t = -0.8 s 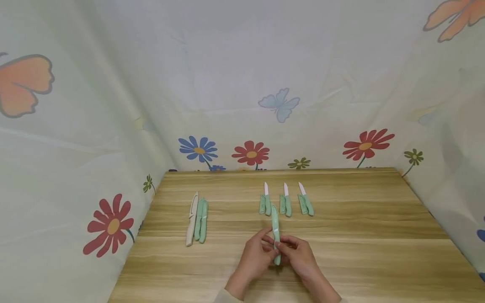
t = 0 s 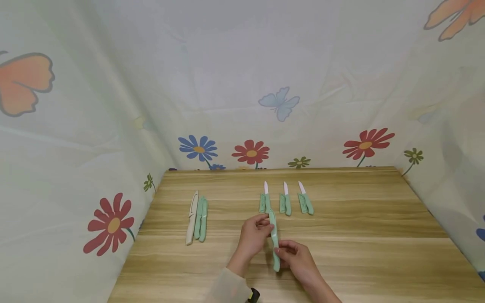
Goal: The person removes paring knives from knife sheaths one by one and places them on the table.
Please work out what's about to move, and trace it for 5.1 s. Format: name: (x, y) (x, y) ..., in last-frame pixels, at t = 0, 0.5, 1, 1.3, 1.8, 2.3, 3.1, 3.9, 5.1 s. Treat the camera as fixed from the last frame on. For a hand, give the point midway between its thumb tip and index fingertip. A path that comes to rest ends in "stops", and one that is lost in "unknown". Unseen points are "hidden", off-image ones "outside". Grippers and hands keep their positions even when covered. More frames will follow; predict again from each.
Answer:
mint green paring knife: (276, 249) (276, 249) (276, 252) (276, 254) (275, 261) (274, 267) (273, 266) (277, 256) (281, 242)
mint green knife sheath: (273, 224) (273, 223) (274, 223) (274, 223) (272, 223) (271, 222) (266, 219) (270, 233) (274, 247)
left hand: (275, 218) (276, 218) (277, 218) (277, 218) (274, 217) (274, 217) (268, 214) (273, 229) (277, 241)
right hand: (278, 244) (278, 245) (278, 248) (277, 250) (276, 257) (276, 261) (275, 265) (279, 256) (282, 241)

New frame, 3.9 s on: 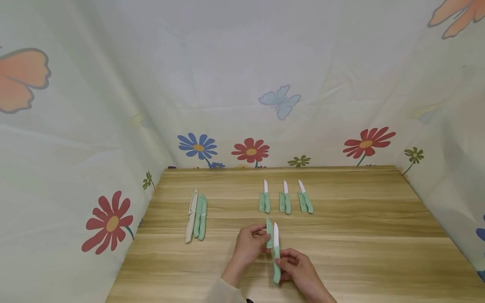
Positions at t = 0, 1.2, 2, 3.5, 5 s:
mint green paring knife: (277, 255) (280, 241) (279, 240) (254, 224) (245, 203)
mint green knife sheath: (270, 232) (273, 246) (273, 247) (248, 230) (241, 207)
left hand: (273, 228) (277, 240) (277, 241) (250, 228) (244, 207)
right hand: (278, 255) (281, 240) (282, 239) (257, 227) (250, 206)

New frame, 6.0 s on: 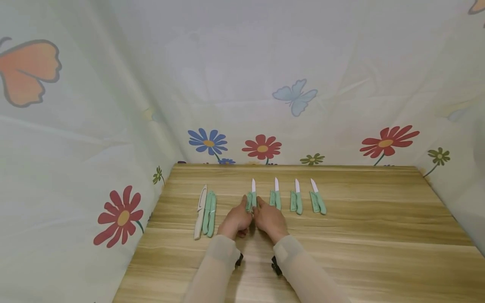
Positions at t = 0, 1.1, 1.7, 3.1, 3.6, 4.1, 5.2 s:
mint green paring knife: (212, 217) hidden (212, 217) (223, 220) (236, 227) (247, 226) (276, 233)
mint green knife sheath: (214, 202) (214, 202) (213, 202) (220, 204) (231, 207) (245, 206) (274, 213)
left hand: (251, 202) (231, 208) (222, 212) (225, 215) (238, 220) (250, 223) (278, 231)
right hand: (259, 199) (245, 215) (226, 223) (236, 222) (245, 223) (252, 224) (279, 231)

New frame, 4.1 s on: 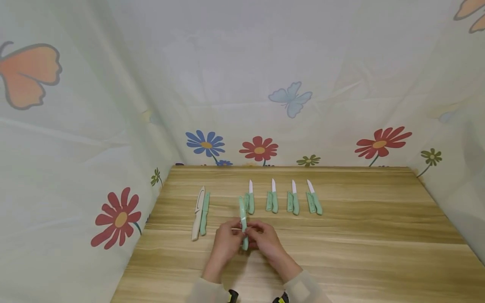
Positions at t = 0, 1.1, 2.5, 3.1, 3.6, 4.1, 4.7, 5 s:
mint green paring knife: (244, 226) (273, 233) (283, 241) (282, 247) (281, 247) (280, 247) stops
mint green knife sheath: (242, 207) (271, 214) (282, 220) (280, 223) stops
left hand: (247, 223) (275, 230) (281, 226) (282, 219) stops
right hand: (249, 224) (276, 231) (286, 239) (284, 242) stops

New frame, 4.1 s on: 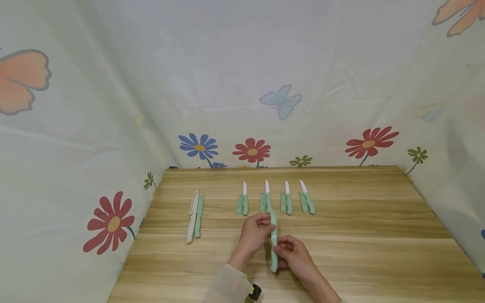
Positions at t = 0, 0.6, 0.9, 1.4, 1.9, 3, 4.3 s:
mint green paring knife: (274, 247) (274, 248) (274, 250) (272, 253) (271, 257) (271, 263) (276, 249)
mint green knife sheath: (274, 222) (273, 222) (273, 223) (272, 223) (270, 222) (261, 217) (268, 229)
left hand: (277, 220) (275, 221) (275, 222) (275, 221) (273, 219) (265, 214) (271, 225)
right hand: (277, 242) (276, 244) (276, 245) (275, 248) (274, 252) (273, 259) (278, 245)

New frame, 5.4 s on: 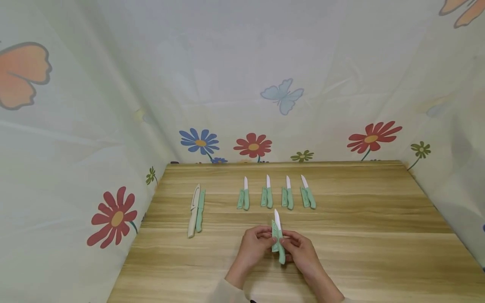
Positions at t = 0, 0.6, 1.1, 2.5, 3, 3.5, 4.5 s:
mint green knife sheath: (274, 235) (276, 239) (276, 240) (276, 241) (276, 242) (276, 241) (264, 242)
left hand: (278, 231) (280, 235) (280, 235) (280, 237) (280, 237) (280, 237) (267, 236)

